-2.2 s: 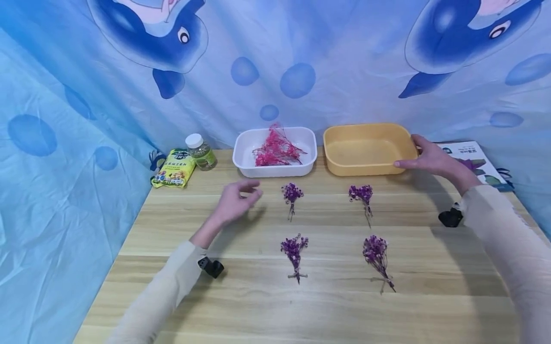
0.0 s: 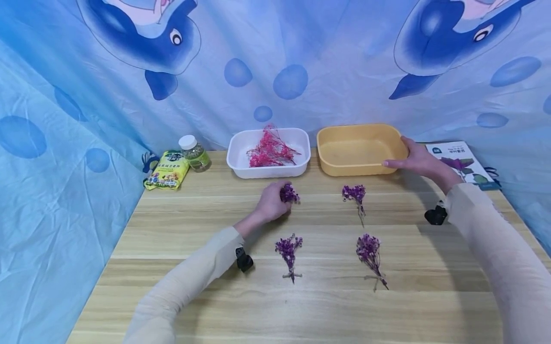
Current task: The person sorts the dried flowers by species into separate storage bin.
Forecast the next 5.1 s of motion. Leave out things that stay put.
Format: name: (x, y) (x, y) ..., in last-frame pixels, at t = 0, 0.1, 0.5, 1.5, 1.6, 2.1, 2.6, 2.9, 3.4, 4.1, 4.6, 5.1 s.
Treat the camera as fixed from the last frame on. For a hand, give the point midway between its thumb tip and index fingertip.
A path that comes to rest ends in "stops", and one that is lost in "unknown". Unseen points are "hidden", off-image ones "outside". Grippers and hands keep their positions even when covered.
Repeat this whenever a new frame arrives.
purple dried flower bunch: (289, 195) (289, 195) (296, 184) (337, 142) (339, 139) (346, 139) (348, 142) (358, 156) stops
purple dried flower bunch: (356, 195) (356, 195) (356, 195) (356, 195) (356, 195) (356, 195) (356, 195) (356, 195) (356, 195) (356, 195) (364, 194) (367, 194)
left hand: (285, 194) (286, 194) (296, 185) (339, 144) (341, 141) (347, 140) (348, 142) (349, 142) (348, 163) (359, 192) (362, 198) (367, 194)

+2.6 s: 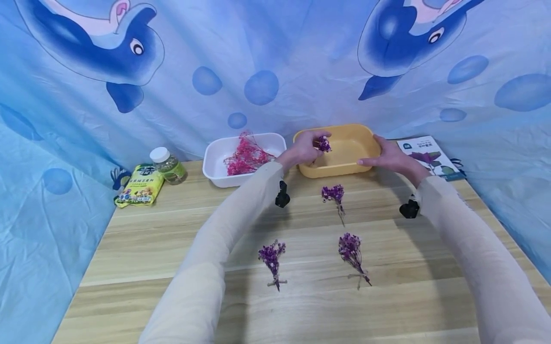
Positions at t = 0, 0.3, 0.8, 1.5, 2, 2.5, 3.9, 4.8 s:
purple dried flower bunch: (322, 144) (332, 157) (332, 157) (332, 157) (332, 157) (332, 157) hidden hidden
purple dried flower bunch: (334, 196) (334, 196) (334, 196) (334, 196) (341, 194) (344, 194) (332, 158) hidden
left hand: (323, 144) (323, 144) (323, 165) (336, 192) (340, 198) (343, 194) (329, 143) (334, 157)

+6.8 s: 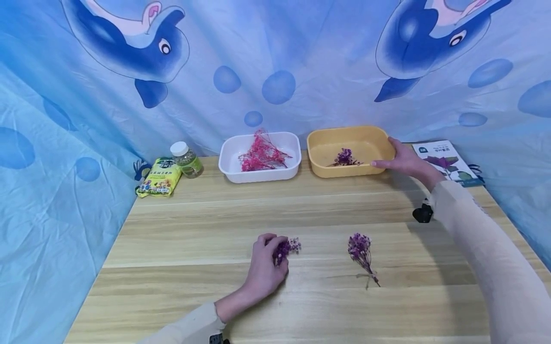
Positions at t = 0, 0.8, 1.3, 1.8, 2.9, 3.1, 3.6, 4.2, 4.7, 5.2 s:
purple dried flower bunch with twine: (287, 249) (286, 231) (294, 205) (311, 169) (336, 143) (341, 158) hidden hidden hidden hidden
left hand: (281, 253) (278, 231) (283, 202) (301, 164) (328, 134) (329, 132) (330, 160) (356, 246) (369, 249) (366, 248)

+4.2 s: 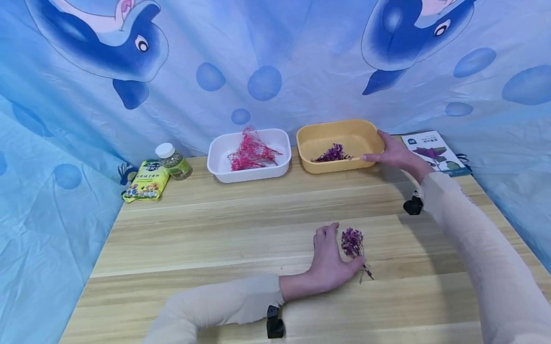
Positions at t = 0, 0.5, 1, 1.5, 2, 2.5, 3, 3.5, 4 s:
purple dried flower bunch with twine: (353, 246) (356, 245) (357, 244) (351, 236) (342, 227) (330, 199) (331, 147) (328, 125) (327, 125)
left hand: (349, 242) (361, 245) (358, 243) (346, 243) (340, 231) (328, 202) (330, 148) (326, 125) (320, 124)

